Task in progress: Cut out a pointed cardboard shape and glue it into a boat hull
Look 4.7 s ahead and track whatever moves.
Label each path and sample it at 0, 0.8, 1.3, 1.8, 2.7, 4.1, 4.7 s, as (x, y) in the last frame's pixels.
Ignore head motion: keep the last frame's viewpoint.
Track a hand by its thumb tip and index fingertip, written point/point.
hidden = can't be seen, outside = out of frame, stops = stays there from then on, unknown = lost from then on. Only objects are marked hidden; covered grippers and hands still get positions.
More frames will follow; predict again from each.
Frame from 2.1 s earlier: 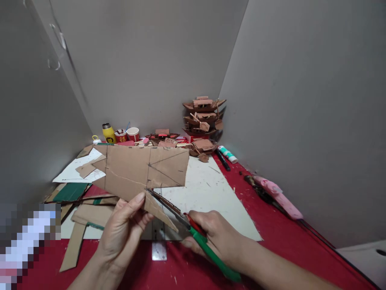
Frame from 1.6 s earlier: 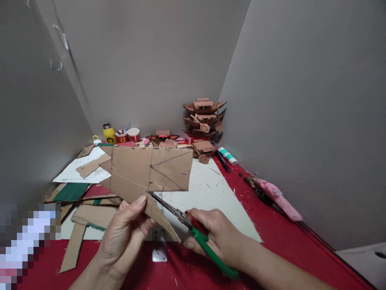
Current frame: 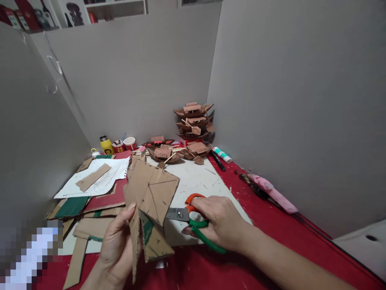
pointed brown cardboard piece: (147, 196) (141, 184) (146, 190) (158, 217) (153, 204) (158, 216) (157, 217)
green and orange scissors: (187, 216) (187, 216) (190, 221) (196, 209) (189, 202) (188, 207) (189, 204)
left hand: (140, 208)/(141, 202) (146, 214)/(125, 189) (138, 214)/(140, 199) (155, 199)/(150, 179) (149, 192)/(144, 185) (152, 191)/(145, 180) (151, 191)/(147, 180)
right hand: (186, 225)/(195, 216) (183, 237)/(202, 231) (187, 246)/(206, 234) (192, 235)/(210, 219) (186, 218)/(194, 202) (185, 223)/(195, 216) (187, 216)/(194, 204)

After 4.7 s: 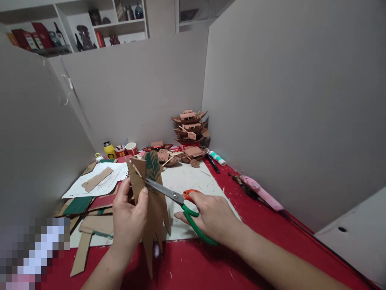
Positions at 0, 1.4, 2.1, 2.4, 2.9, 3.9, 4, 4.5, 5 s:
pointed brown cardboard piece: (152, 208) (153, 219) (134, 175) (160, 176) (167, 177) (137, 166) (141, 169) (147, 173) (149, 176)
green and orange scissors: (182, 201) (180, 202) (190, 186) (209, 171) (216, 172) (185, 202) (184, 204) (187, 212) (187, 214)
left hand: (147, 186)/(144, 178) (147, 191)/(141, 179) (131, 192)/(130, 183) (159, 207)/(170, 206) (166, 194)/(163, 191) (138, 180)/(136, 177) (138, 181)/(138, 179) (143, 187)/(144, 186) (140, 187)/(146, 180)
right hand: (180, 211)/(187, 201) (175, 212)/(186, 202) (182, 196)/(192, 201) (197, 189)/(193, 189) (197, 191)/(197, 188) (183, 217)/(190, 208) (182, 219)/(191, 213) (182, 223)/(192, 219) unknown

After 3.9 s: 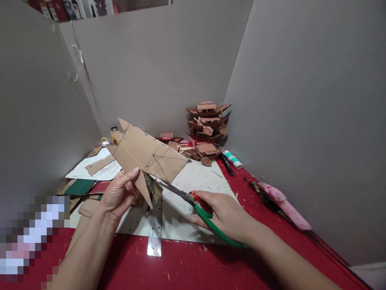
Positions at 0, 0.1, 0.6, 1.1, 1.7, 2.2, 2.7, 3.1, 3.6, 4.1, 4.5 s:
pointed brown cardboard piece: (144, 155) (147, 158) (155, 164) (156, 168) (157, 171) (150, 165) (147, 161) (149, 163) (155, 167) (127, 148) (125, 150)
green and orange scissors: (192, 201) (191, 203) (193, 212) (193, 215) (194, 218) (190, 219) (190, 219) (194, 229) (199, 222) (198, 206) (184, 218)
left hand: (143, 171)/(141, 167) (143, 172)/(143, 169) (148, 179)/(150, 178) (145, 178)/(152, 172) (147, 180)/(154, 173) (144, 178)/(147, 173) (144, 179)/(147, 166) (139, 183)/(147, 169) (143, 183)/(150, 173) (132, 167)/(125, 167) (138, 168)/(131, 168)
right hand: (188, 217)/(196, 208) (187, 219)/(197, 213) (186, 224)/(198, 221) unknown

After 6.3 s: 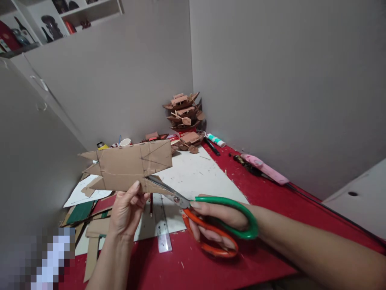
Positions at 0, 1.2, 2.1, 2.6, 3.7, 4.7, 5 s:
pointed brown cardboard piece: (127, 166) (138, 167) (128, 166) (109, 158) (131, 161) (132, 162) (130, 166)
green and orange scissors: (185, 202) (186, 210) (184, 205) (186, 209) (181, 204) stops
left hand: (140, 184)/(134, 196) (138, 186)/(132, 188) (137, 182)/(129, 189) (118, 178)/(114, 175) (129, 187)/(128, 177) (134, 185)/(131, 177) (126, 183)/(124, 181)
right hand: (190, 202)/(197, 240) (187, 214)/(202, 246) (183, 204)/(201, 240) (192, 212)/(207, 242) (179, 224)/(181, 210) (181, 221)/(182, 211) (183, 221)/(189, 215)

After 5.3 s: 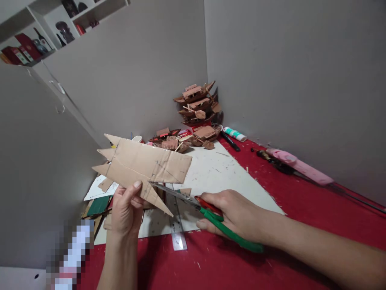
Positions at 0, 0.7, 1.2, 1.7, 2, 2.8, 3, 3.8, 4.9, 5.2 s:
pointed brown cardboard piece: (140, 164) (140, 167) (140, 168) (138, 166) (136, 164) (141, 169) (141, 170) (140, 169) (141, 167) (122, 164)
green and orange scissors: (197, 205) (197, 210) (197, 210) (197, 212) (197, 215) (199, 221) (200, 224) (203, 227) (199, 232) (207, 253)
left hand: (140, 181)/(134, 176) (141, 183)/(131, 191) (137, 182)/(135, 184) unknown
right hand: (197, 222)/(205, 215) (199, 231)/(215, 228) (199, 229)/(218, 229) (201, 229)/(221, 234) (204, 230)/(217, 237) (206, 227)/(225, 253) (206, 231)/(223, 254) (209, 237)/(223, 261) (204, 250)/(233, 265) outside/(231, 262)

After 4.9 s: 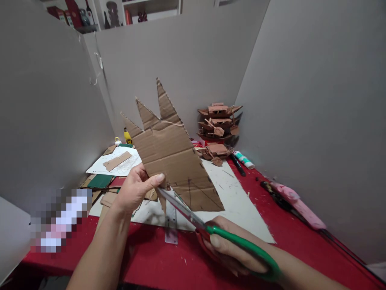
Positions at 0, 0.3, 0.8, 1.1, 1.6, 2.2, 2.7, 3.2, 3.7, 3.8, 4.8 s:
pointed brown cardboard piece: (168, 154) (152, 145) (169, 155) (181, 162) (185, 162) (190, 159) (193, 155) (187, 159) (132, 140) (129, 141) (147, 147)
green and orange scissors: (203, 226) (204, 246) (238, 180) (238, 182) (241, 188) (248, 188) (251, 187) (244, 193) (208, 207) (206, 207) (205, 211)
left hand: (162, 175)/(164, 166) (153, 165)/(153, 158) (172, 174)/(167, 165) (185, 186)/(176, 172) (186, 186)/(179, 181) (204, 199)/(201, 193) (207, 204)/(202, 203) (203, 198)/(197, 189) (160, 167)/(148, 154) (160, 167)/(149, 155) (181, 179)/(178, 181)
right hand: (209, 240)/(227, 262) (218, 282)/(222, 260) (228, 193)/(217, 198) (218, 195)/(216, 198) (217, 199)/(220, 200) (222, 195)/(222, 196) (223, 193)/(223, 197) (220, 198)/(220, 202) (205, 228)/(201, 215) (203, 231)/(200, 217) (211, 236)/(199, 224)

